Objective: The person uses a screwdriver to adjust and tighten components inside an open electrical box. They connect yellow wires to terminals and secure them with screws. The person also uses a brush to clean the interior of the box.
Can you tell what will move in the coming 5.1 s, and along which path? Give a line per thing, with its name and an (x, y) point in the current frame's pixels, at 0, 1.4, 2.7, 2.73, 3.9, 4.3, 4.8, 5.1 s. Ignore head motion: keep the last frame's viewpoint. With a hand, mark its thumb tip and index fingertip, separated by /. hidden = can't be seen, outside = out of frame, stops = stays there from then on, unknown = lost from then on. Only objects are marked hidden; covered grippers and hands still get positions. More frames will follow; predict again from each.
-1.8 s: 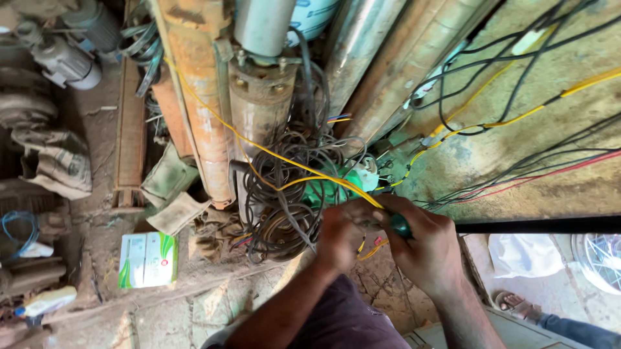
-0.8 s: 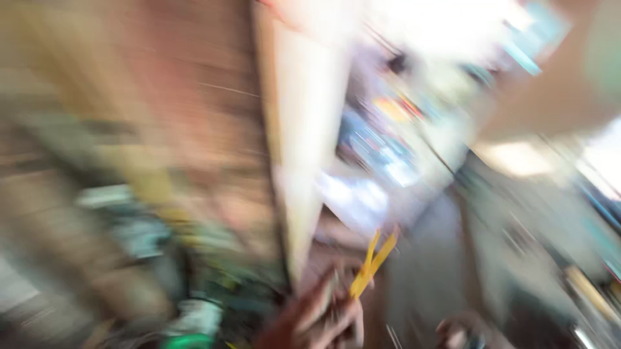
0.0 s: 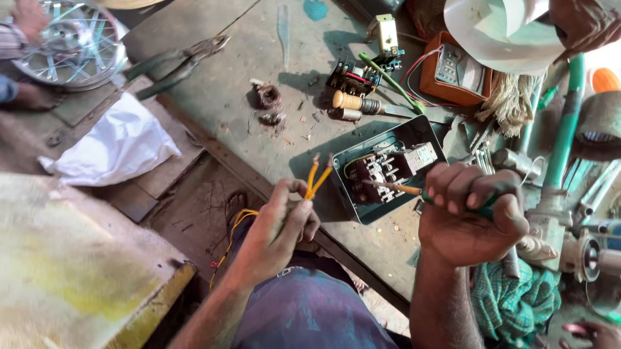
green-handled screwdriver: (437, 197) (407, 156) (425, 177) (429, 183) (421, 206) (418, 188) (427, 192) (428, 206)
yellow two-strand wire: (311, 187) (379, 133) (390, 142) (392, 146) (395, 166) (397, 157) (395, 168) (391, 152)
left hand: (308, 204)/(311, 200) (387, 188)/(385, 176) (392, 198)/(407, 177) (392, 201)/(408, 181) (391, 220)/(395, 202) (397, 218)/(391, 193) (398, 213)/(401, 200) (387, 207)/(383, 186)
right hand: (515, 205)/(474, 210) (428, 157)/(435, 132) (408, 174)/(464, 143) (412, 177)/(470, 149) (473, 202)/(432, 213) (433, 189)/(454, 165) (441, 198)/(474, 166) (422, 210)/(486, 188)

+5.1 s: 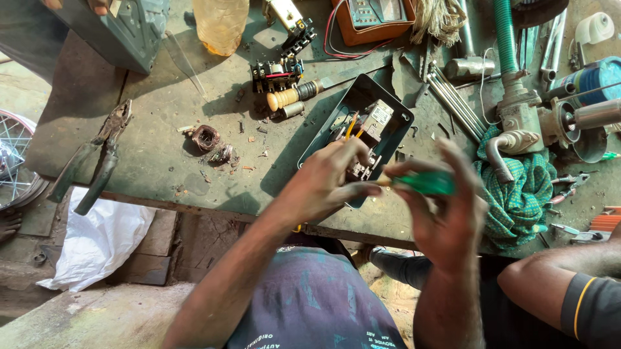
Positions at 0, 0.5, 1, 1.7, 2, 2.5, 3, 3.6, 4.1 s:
green-handled screwdriver: (408, 182) (407, 179) (410, 168) stops
yellow two-strand wire: (349, 132) (331, 185) (325, 204) (310, 204) (313, 209) (318, 203) (320, 193) (326, 198) (333, 199)
left hand: (371, 187)/(358, 166) (337, 195)/(333, 148) (332, 215)/(332, 172) (314, 204)/(319, 203) (307, 203)/(317, 204) (317, 201)/(314, 178) (317, 195)/(317, 174) (327, 204)/(327, 186) (326, 206)/(326, 189)
right hand: (404, 186)/(454, 146) (409, 206)/(390, 183) (350, 207)/(357, 198) (312, 227)/(319, 214) (325, 232)/(327, 223) (347, 212)/(347, 204) (342, 200)/(343, 193) (338, 204)/(342, 203) (333, 207)/(337, 204)

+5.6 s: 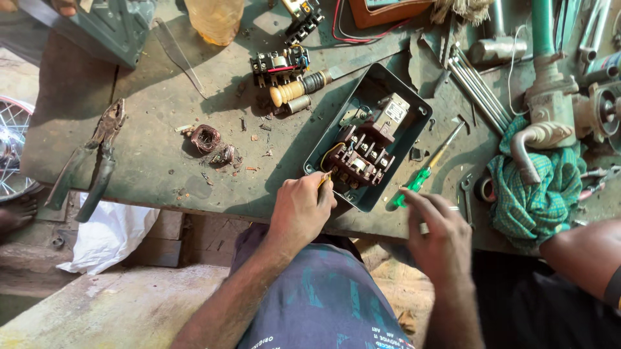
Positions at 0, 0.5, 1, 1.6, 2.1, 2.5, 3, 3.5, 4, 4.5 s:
green-handled screwdriver: (427, 168) (517, 185) (422, 182) (410, 165) (384, 174) (376, 174) (377, 170) (368, 180) (361, 175) (372, 171)
left hand: (331, 181)/(328, 193) (329, 178)/(327, 188) (330, 178)/(329, 189) (329, 178)/(329, 192) (333, 176)/(328, 183) (333, 177)/(329, 184) (334, 177)/(328, 184) (334, 177)/(328, 186) (335, 177)/(331, 184) (337, 179)/(333, 180)
right hand: (407, 217)/(397, 194) (516, 195)/(516, 175) (451, 194)/(482, 171) (432, 169)/(458, 145) (370, 191)/(399, 150) (365, 184)/(402, 144) (376, 185)/(399, 150) (361, 186)/(392, 153) (363, 180)/(394, 145) (427, 173)/(413, 191)

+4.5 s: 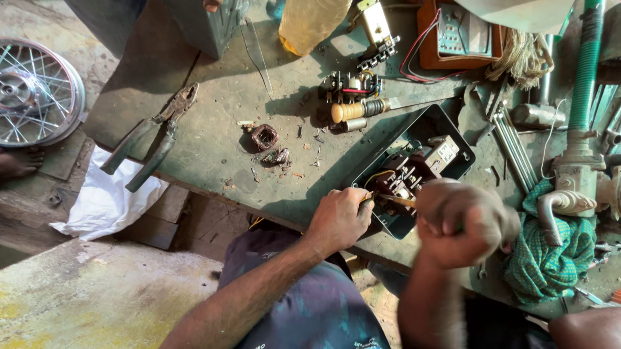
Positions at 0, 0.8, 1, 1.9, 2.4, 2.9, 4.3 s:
green-handled screwdriver: (432, 207) (443, 220) (454, 230) (460, 226) (445, 225) (490, 261) (437, 307)
yellow two-strand wire: (367, 198) (367, 208) (367, 207) (368, 212) (368, 208) (364, 221) (384, 287)
left hand: (372, 203)/(367, 202) (372, 210)/(368, 212) (372, 211)/(368, 216) (371, 214)/(368, 218) (370, 212)/(361, 223) (359, 221)/(360, 201) (385, 258)/(384, 238)
right hand: (487, 221)/(462, 233) (517, 254)/(485, 258) (531, 252)/(478, 251) (554, 233)/(509, 250) (502, 237)/(475, 254) (599, 290)/(544, 291) (416, 277)/(416, 276)

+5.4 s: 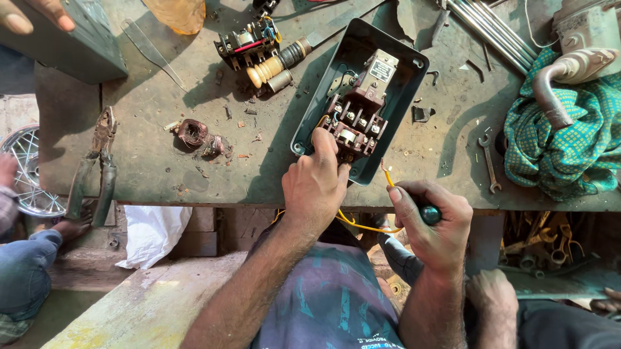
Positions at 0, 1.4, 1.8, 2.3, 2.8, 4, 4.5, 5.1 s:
green-handled screwdriver: (430, 215) (407, 206) (392, 200) (390, 199) (378, 201) (363, 206) (367, 199) (387, 196)
yellow two-strand wire: (374, 223) (371, 219) (360, 205) (360, 205) (356, 199) (350, 179) (355, 176) (363, 187)
left hand: (348, 166)/(329, 145) (335, 158)/(325, 135) (338, 161)/(326, 135) (342, 164)/(331, 138) (342, 170)/(338, 146) (346, 191)/(348, 161) (349, 183)/(349, 166) (348, 168)/(341, 155)
right hand: (396, 191)/(395, 189) (377, 191)/(379, 181) (367, 185)/(371, 181) (366, 184)/(370, 180) (357, 188)/(364, 175) (341, 188)/(355, 169) (351, 188)/(357, 170) (361, 178)/(366, 167)

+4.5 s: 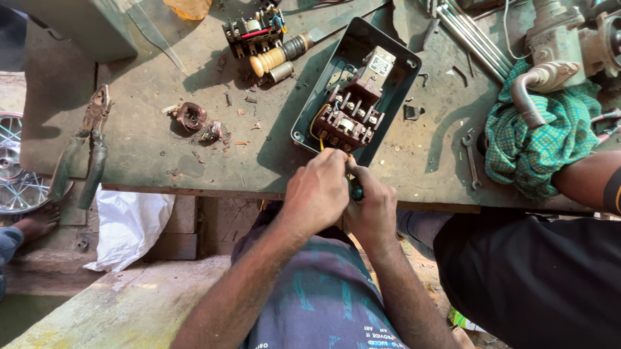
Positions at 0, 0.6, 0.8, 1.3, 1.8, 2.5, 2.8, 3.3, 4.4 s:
green-handled screwdriver: (358, 193) (378, 190) (381, 192) (378, 190) (402, 187) (378, 183) (393, 188) (395, 193) (415, 188)
yellow two-strand wire: (347, 170) (355, 181) (359, 180) (357, 178) (356, 177) (352, 190) (367, 182) (364, 175) (357, 173)
left hand: (342, 176)/(342, 160) (342, 161)/(335, 149) (343, 157)/(335, 144) (344, 158)/(334, 145) (348, 159)/(335, 144) (348, 158)/(337, 146) (344, 156)/(336, 144) stops
right hand: (343, 182)/(350, 165) (353, 171)/(358, 162) (359, 169)/(364, 170) (354, 167)/(362, 172) (357, 167)/(360, 165) (351, 174)/(353, 168) (367, 171)/(372, 169) (365, 174)/(370, 181) (361, 176)/(362, 178)

